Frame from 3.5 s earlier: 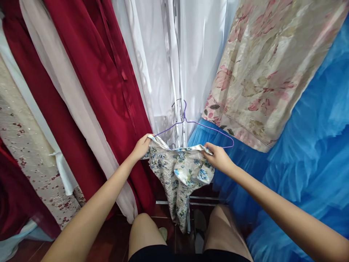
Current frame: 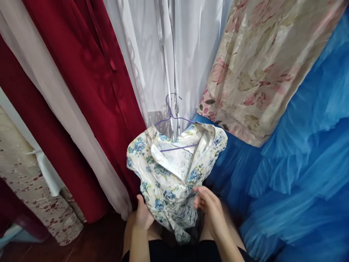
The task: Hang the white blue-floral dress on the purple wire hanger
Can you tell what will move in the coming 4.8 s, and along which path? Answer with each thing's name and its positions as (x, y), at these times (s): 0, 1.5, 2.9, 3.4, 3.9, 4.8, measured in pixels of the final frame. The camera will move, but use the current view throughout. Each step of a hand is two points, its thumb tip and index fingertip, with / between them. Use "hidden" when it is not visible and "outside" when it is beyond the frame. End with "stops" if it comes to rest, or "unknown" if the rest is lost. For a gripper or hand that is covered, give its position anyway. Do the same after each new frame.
white blue-floral dress: (176, 182) (180, 177) (178, 173) (176, 173) (174, 169) (181, 175)
left hand: (151, 189)/(160, 180) (188, 195)/(191, 194) (172, 128)/(174, 127) (172, 135)/(174, 134) (168, 145)/(172, 143) (170, 145)/(152, 131)
right hand: (197, 187)/(193, 190) (191, 193)/(196, 206) (191, 202)/(192, 207) (177, 136)/(173, 133) (173, 135)/(172, 136) (224, 125)/(223, 126)

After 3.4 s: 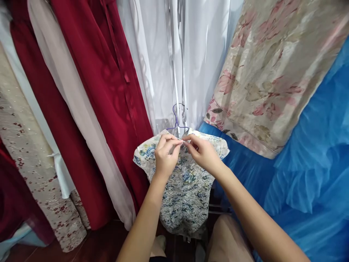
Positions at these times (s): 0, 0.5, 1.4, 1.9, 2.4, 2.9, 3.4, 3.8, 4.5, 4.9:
white blue-floral dress: (184, 182) (183, 177) (189, 184) (190, 182) (181, 194) (180, 204) (202, 212) (212, 207) (192, 191) (169, 190)
left hand: (181, 143)/(183, 142) (177, 153)/(180, 151) (177, 153)/(161, 139) (147, 143)/(149, 146) (155, 158)/(157, 159) (184, 177)/(192, 172) (193, 201)/(196, 177) (203, 203)/(198, 203) (164, 168)/(163, 176) (140, 157)/(140, 162)
right hand: (186, 144)/(182, 141) (182, 143)/(181, 144) (234, 134)/(233, 136) (235, 155)/(240, 155) (224, 168)/(226, 164) (187, 204)/(180, 183) (208, 199)/(213, 199) (228, 167)/(227, 176) (213, 131)/(213, 134) (193, 135)/(196, 140)

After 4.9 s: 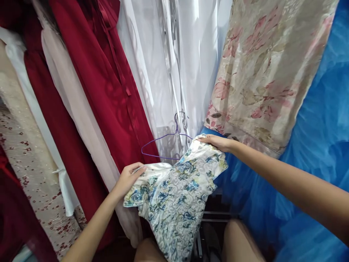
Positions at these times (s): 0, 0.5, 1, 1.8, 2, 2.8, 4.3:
white blue-floral dress: (177, 200) (186, 183) (187, 185) (160, 239) (201, 210) (190, 199) (191, 190)
purple wire hanger: (176, 143) (176, 138) (161, 139) (162, 180) (187, 143) (190, 141) (190, 141)
left hand: (145, 167)/(146, 172) (147, 136)/(151, 136) (152, 142)/(151, 142) (193, 160)/(199, 158) (156, 163)/(174, 168) (177, 209)/(170, 201) (193, 211)/(184, 198)
right hand: (196, 142)/(199, 146) (196, 139)/(196, 142) (184, 141)/(185, 144) (223, 178)/(216, 180) (254, 160)/(250, 161) (240, 202)/(239, 197) (200, 227)/(202, 231)

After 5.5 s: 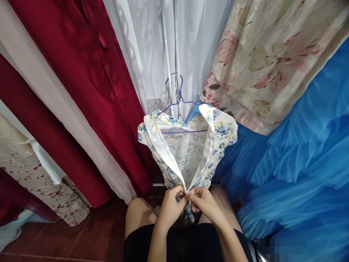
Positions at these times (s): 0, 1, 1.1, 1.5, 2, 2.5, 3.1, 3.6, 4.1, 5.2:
white blue-floral dress: (187, 162) (185, 164) (184, 163) (183, 164) (183, 166) (185, 167) (181, 162) (183, 149) (203, 169) (217, 216)
left hand: (188, 195)/(187, 200) (195, 199)/(196, 202) (196, 201)/(195, 202) (191, 202)/(188, 203) (193, 201)/(189, 202) (193, 207)/(189, 205) (184, 122)/(188, 118) (125, 119)/(126, 119) (162, 167)/(163, 167) (196, 211)/(189, 214)
right hand: (186, 194)/(189, 200) (195, 182)/(199, 194) (195, 179)/(199, 191) (191, 157)/(191, 164) (183, 136)/(183, 142) (185, 119)/(186, 125) (190, 122)/(190, 128) (187, 142)/(190, 148) (228, 168)/(227, 170) unknown

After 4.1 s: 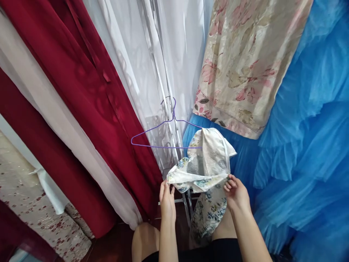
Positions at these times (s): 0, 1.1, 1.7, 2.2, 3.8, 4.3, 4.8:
white blue-floral dress: (206, 178) (227, 225) (194, 214) (168, 186) (192, 175) (196, 169) (181, 176)
left hand: (167, 181)/(168, 181) (205, 222)/(199, 228) (154, 199)/(150, 191) (142, 143)/(146, 142) (147, 137)/(145, 137) (157, 136)/(161, 136) (143, 146)/(142, 144)

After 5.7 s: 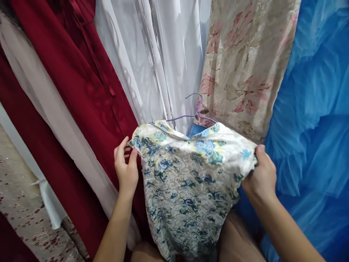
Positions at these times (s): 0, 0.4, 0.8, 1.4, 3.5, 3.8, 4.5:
white blue-floral dress: (188, 186) (209, 218) (216, 223) (157, 236) (168, 190) (171, 191) (174, 197)
purple wire hanger: (196, 122) (192, 159) (179, 174) (140, 202) (155, 130) (167, 135) (170, 139)
left hand: (139, 148)/(130, 137) (161, 162)/(168, 157) (166, 166)/(164, 174) (131, 183)/(143, 199) (130, 209)/(143, 195) (161, 208)/(156, 200) (174, 212)/(170, 202)
right hand: (255, 146)/(248, 150) (282, 210)/(267, 211) (268, 219)/(252, 226) (230, 232)/(202, 213) (202, 123)/(203, 130) (216, 133)/(215, 139) (201, 201)/(200, 207)

